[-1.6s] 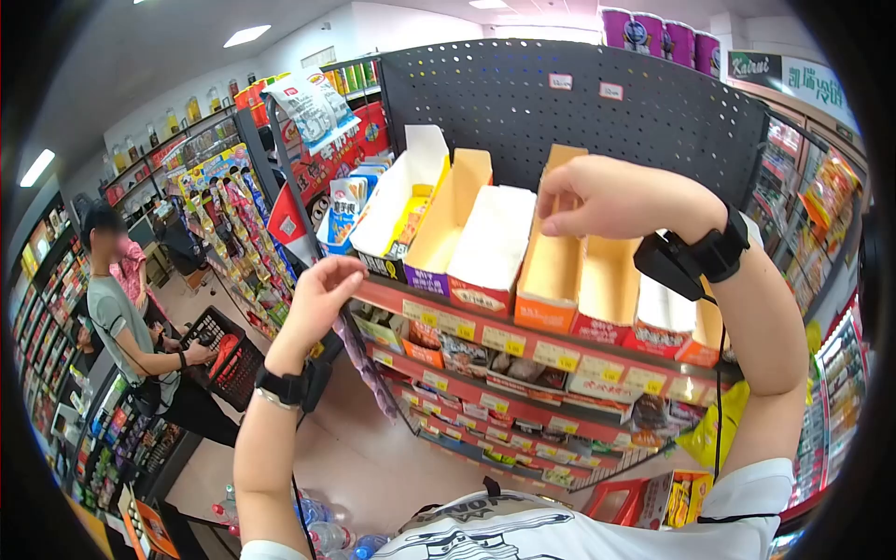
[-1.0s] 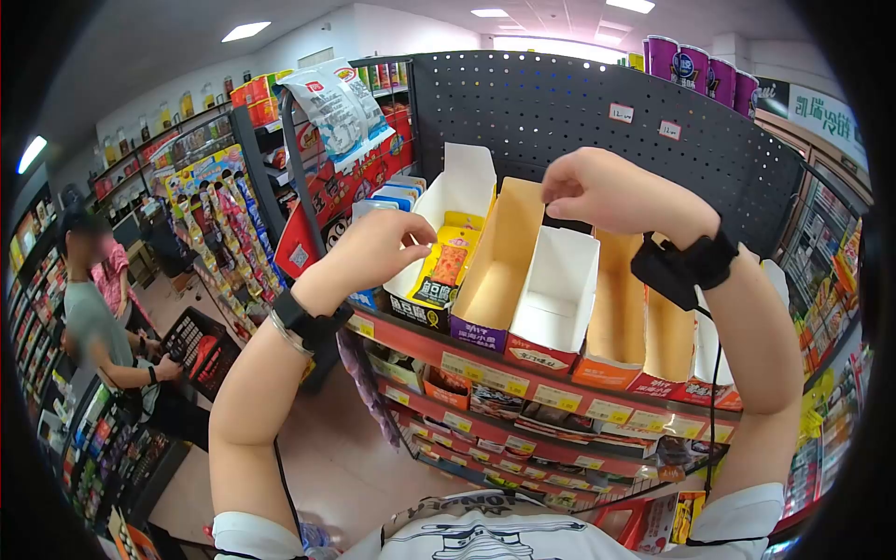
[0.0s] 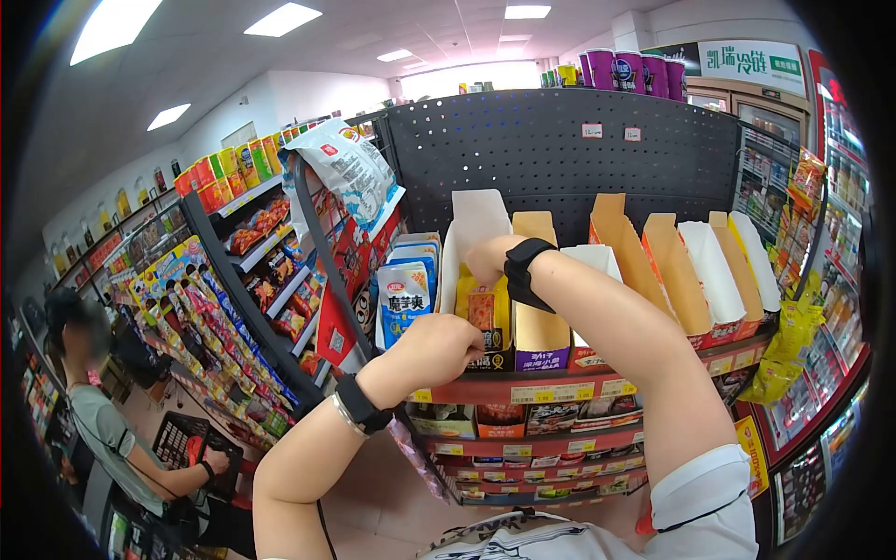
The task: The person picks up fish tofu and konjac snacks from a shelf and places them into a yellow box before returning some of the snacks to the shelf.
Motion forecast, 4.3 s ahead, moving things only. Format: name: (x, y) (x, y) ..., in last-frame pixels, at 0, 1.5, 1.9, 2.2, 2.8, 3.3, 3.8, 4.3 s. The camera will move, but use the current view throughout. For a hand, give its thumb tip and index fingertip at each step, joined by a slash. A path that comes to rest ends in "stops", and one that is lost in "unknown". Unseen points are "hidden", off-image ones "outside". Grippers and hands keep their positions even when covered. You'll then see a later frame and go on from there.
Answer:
yellow fish tofu packet: (482, 312) (475, 321) (481, 317) (473, 348) stops
left hand: (473, 356)/(472, 350) (463, 292)/(443, 255) (459, 347)/(460, 338) (453, 363)/(460, 342) (453, 363)/(457, 341) (451, 360)/(457, 344) (456, 363)/(457, 343) (459, 356)/(457, 341)
right hand: (487, 283)/(488, 277) (480, 290)/(480, 278) (472, 268)/(474, 266) (470, 298)/(471, 279) unknown

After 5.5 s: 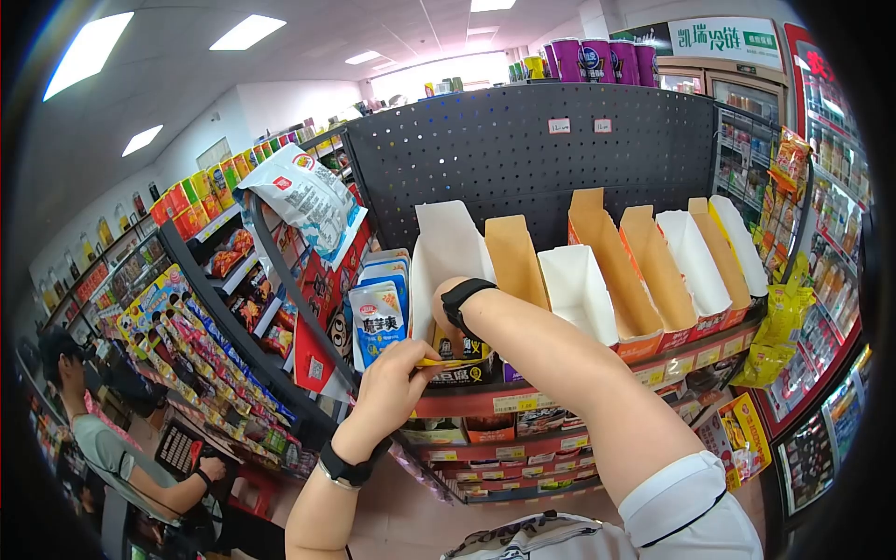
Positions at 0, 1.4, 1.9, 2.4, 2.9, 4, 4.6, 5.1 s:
yellow fish tofu packet: (449, 363) (444, 361) (448, 361) (449, 364) (460, 386) (460, 384) (462, 379) (459, 373)
yellow fish tofu packet: (461, 342) (458, 343) (459, 338) (461, 326) (454, 319) (454, 307) stops
left hand: (434, 369)/(432, 360) (432, 367)/(429, 360) (434, 366)/(429, 359) (440, 376)/(434, 362) (426, 399)/(438, 388) (424, 393)/(439, 385) (428, 385)/(437, 376) (430, 379)/(439, 371)
right hand: (452, 329)/(449, 318) (451, 334)/(441, 325) (466, 336)/(452, 330) (464, 301)/(455, 294) (452, 288)/(449, 287) (474, 350)/(436, 307) (483, 365)/(447, 327) (460, 351)/(458, 345)

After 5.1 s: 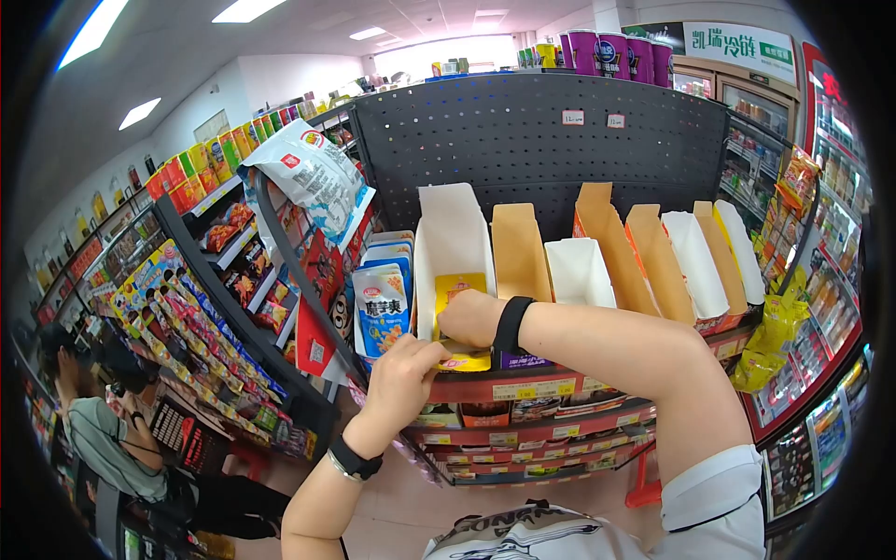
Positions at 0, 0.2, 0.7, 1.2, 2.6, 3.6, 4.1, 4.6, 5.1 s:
yellow fish tofu packet: (463, 361) (459, 354) (463, 307) (586, 472) (707, 451) (713, 444) (713, 444) hidden hidden
yellow fish tofu packet: (459, 297) (443, 308) (519, 233) (615, 430) (740, 499) (738, 456) (724, 443) hidden hidden
left hand: (433, 366)/(443, 359) (445, 360)/(443, 352) (422, 308)/(419, 298) (573, 447)/(578, 440) (717, 432)/(710, 437) (717, 447)/(710, 454) (664, 470)/(655, 473) (534, 548)/(535, 548) (452, 558)/(451, 554)
right hand: (461, 337)/(459, 330) (455, 318)/(459, 316) (586, 258)/(580, 252) (659, 458)/(652, 443) (748, 504)/(745, 504) (747, 459)/(744, 457) (728, 465)/(725, 465) (693, 458)/(689, 460) (590, 484)/(583, 479)

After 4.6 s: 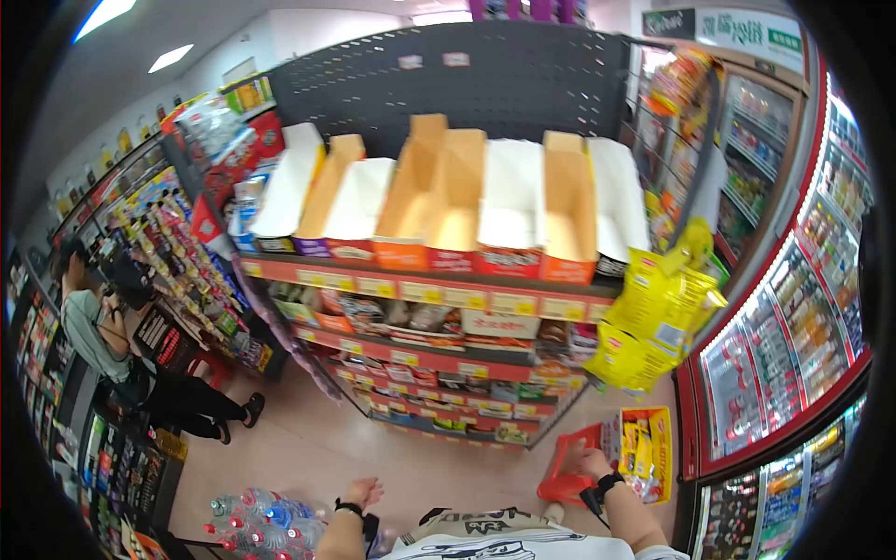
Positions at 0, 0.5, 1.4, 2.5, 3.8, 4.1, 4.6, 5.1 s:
blue konjac snack packets: (246, 213) (246, 213) (246, 205) (225, 213) (201, 201) (245, 294) (465, 453) (579, 470)
blue konjac snack packets: hidden hidden hidden (263, 181) (280, 214) (363, 379) outside outside
left hand: (373, 478)/(377, 481) (296, 452)/(301, 451) (237, 199)/(237, 175) (209, 211)/(210, 193) (175, 193)/(171, 195) (223, 274)/(212, 269) (470, 431)/(457, 423) (596, 454)/(586, 445)
right hand: (577, 458)/(573, 458) (393, 412)/(394, 406) (298, 329)/(294, 318) (265, 186)/(261, 180) (264, 190)/(275, 203) (367, 371)/(380, 387) outside outside

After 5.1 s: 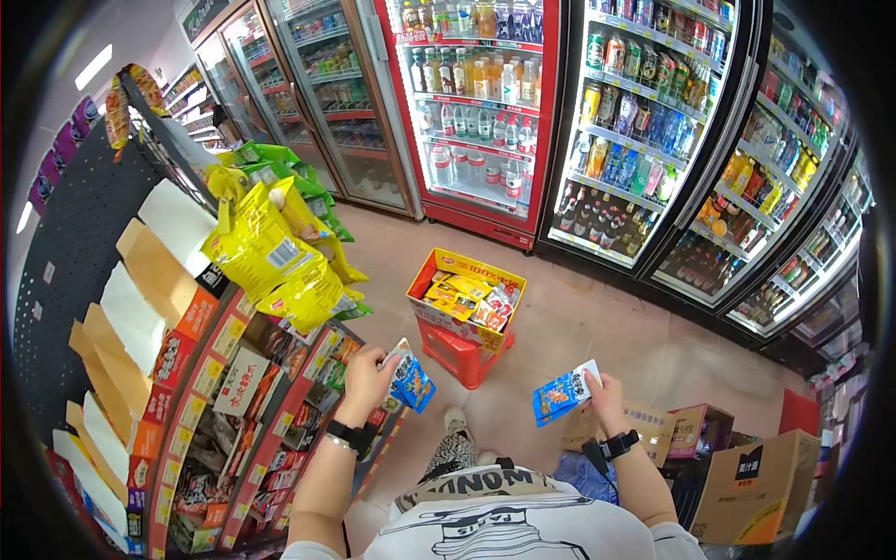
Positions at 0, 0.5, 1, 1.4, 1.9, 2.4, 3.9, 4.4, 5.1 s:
blue konjac snack packets: (409, 378) (426, 316) (456, 301) (486, 304) (477, 306) (477, 306) hidden hidden hidden
blue konjac snack packets: (566, 393) (534, 328) (506, 301) (506, 291) (488, 299) stops
left hand: (398, 358)/(384, 363) (414, 305)/(404, 315) (444, 293)/(439, 303) (474, 303)/(469, 313) (469, 328)/(464, 333) (443, 387)/(440, 391) outside unknown
right hand: (587, 372)/(582, 384) (547, 319)/(542, 324) (512, 286)/(510, 294) (510, 271)/(510, 284) (494, 281)/(496, 292) (510, 323)/(515, 327) (186, 528)/(181, 526) (124, 519)/(116, 513) unknown

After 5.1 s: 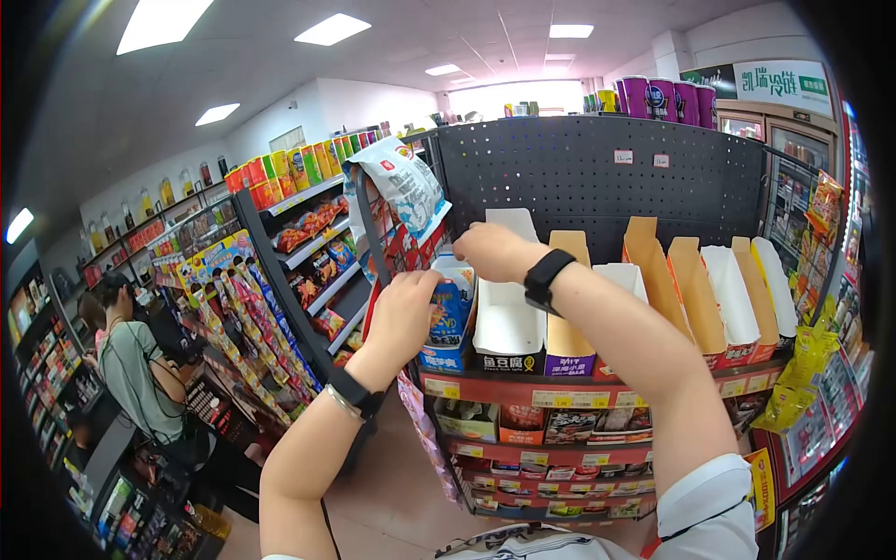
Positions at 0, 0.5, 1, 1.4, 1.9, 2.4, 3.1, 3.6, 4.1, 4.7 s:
blue konjac snack packets: (447, 311) (434, 314) (427, 321) (433, 306) (531, 430) (723, 515) (764, 481) (767, 474) (753, 473) (749, 500)
blue konjac snack packets: (454, 262) (453, 276) (451, 286) (493, 243) (710, 471) hidden hidden (786, 517) (769, 490) (765, 487)
left hand: (434, 307)/(439, 281) (417, 312)/(425, 289) (415, 319)/(416, 309) (409, 296)/(401, 291) (482, 400)/(471, 396) (727, 494)/(722, 493) (774, 462)/(766, 462) (774, 457)/(767, 457) (753, 459)/(745, 465) (747, 498)/(740, 503)
right hand: (474, 260)/(466, 259) (465, 260)/(459, 255) (443, 286)/(453, 267) (513, 209)/(527, 224) (761, 443)/(754, 452) unknown

